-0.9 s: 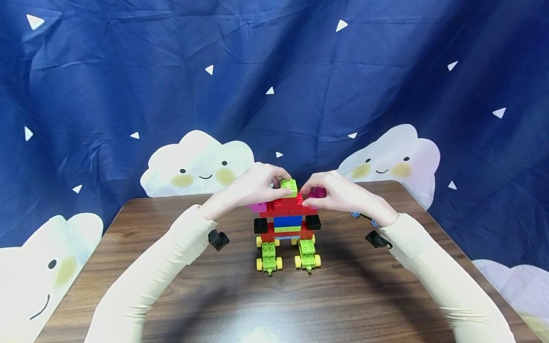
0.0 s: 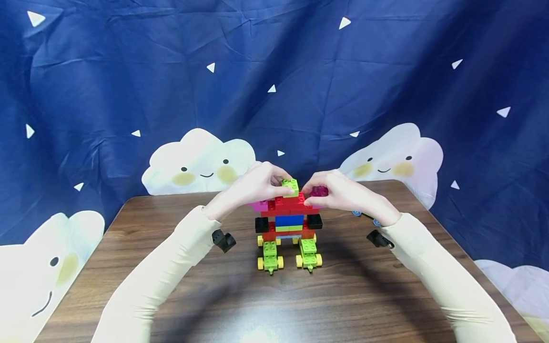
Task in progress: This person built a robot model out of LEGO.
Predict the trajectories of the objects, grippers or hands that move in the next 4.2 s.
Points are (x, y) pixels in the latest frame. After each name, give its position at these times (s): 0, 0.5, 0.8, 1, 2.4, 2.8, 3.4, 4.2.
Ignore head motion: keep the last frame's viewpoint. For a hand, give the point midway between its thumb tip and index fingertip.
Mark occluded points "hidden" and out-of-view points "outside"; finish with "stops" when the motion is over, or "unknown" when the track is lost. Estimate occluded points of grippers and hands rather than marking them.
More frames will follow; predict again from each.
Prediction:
green LEGO car base with blue wheels: (367, 214) (367, 214) (367, 214) (367, 214) (367, 214) (371, 211) (371, 211) (358, 181)
left hand: (300, 188) (300, 188) (300, 189) (300, 189) (293, 187) (292, 187) (292, 187) (286, 185)
right hand: (310, 201) (310, 200) (310, 201) (311, 200) (373, 198) (372, 205) (372, 206) (361, 179)

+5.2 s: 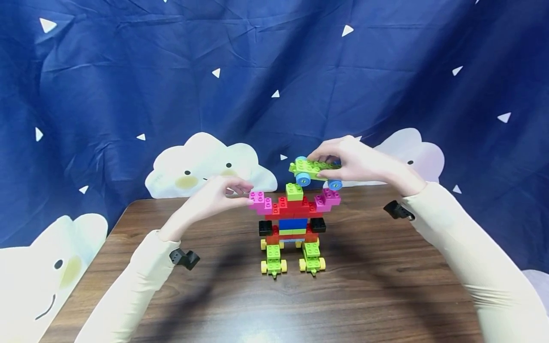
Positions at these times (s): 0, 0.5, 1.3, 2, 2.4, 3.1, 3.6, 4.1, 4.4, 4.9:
green LEGO car base with blue wheels: (317, 171) (297, 183) stops
right hand: (319, 169) (299, 183) (295, 185) (295, 188) (296, 185) (295, 187) (295, 188) (295, 188) (295, 188) (304, 185)

